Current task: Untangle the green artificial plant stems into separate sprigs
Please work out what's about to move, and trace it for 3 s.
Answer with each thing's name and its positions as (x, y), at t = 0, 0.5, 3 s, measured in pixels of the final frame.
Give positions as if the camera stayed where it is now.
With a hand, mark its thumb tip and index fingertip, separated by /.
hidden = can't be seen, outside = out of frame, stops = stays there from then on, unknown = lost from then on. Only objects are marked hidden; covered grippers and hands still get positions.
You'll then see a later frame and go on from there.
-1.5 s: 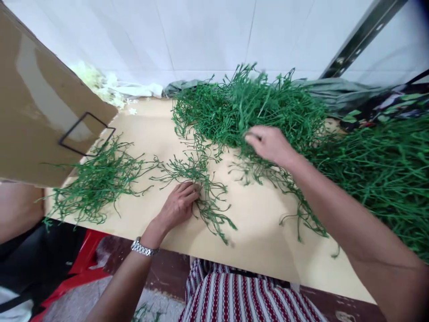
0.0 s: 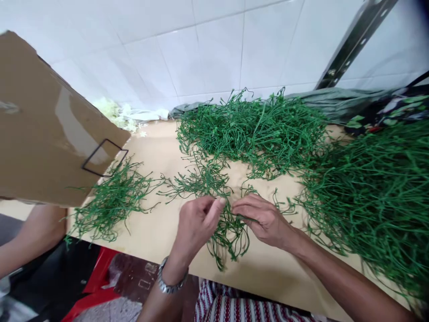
tangled bunch of green stems: (229, 228) (226, 222) (196, 210)
green plastic sprig: hidden (193, 178) (210, 275)
left hand: (221, 203)/(216, 215) (196, 196)/(196, 201) (181, 280)/(191, 289)
right hand: (243, 215)/(228, 216) (245, 203)/(234, 198) (227, 179)/(221, 179)

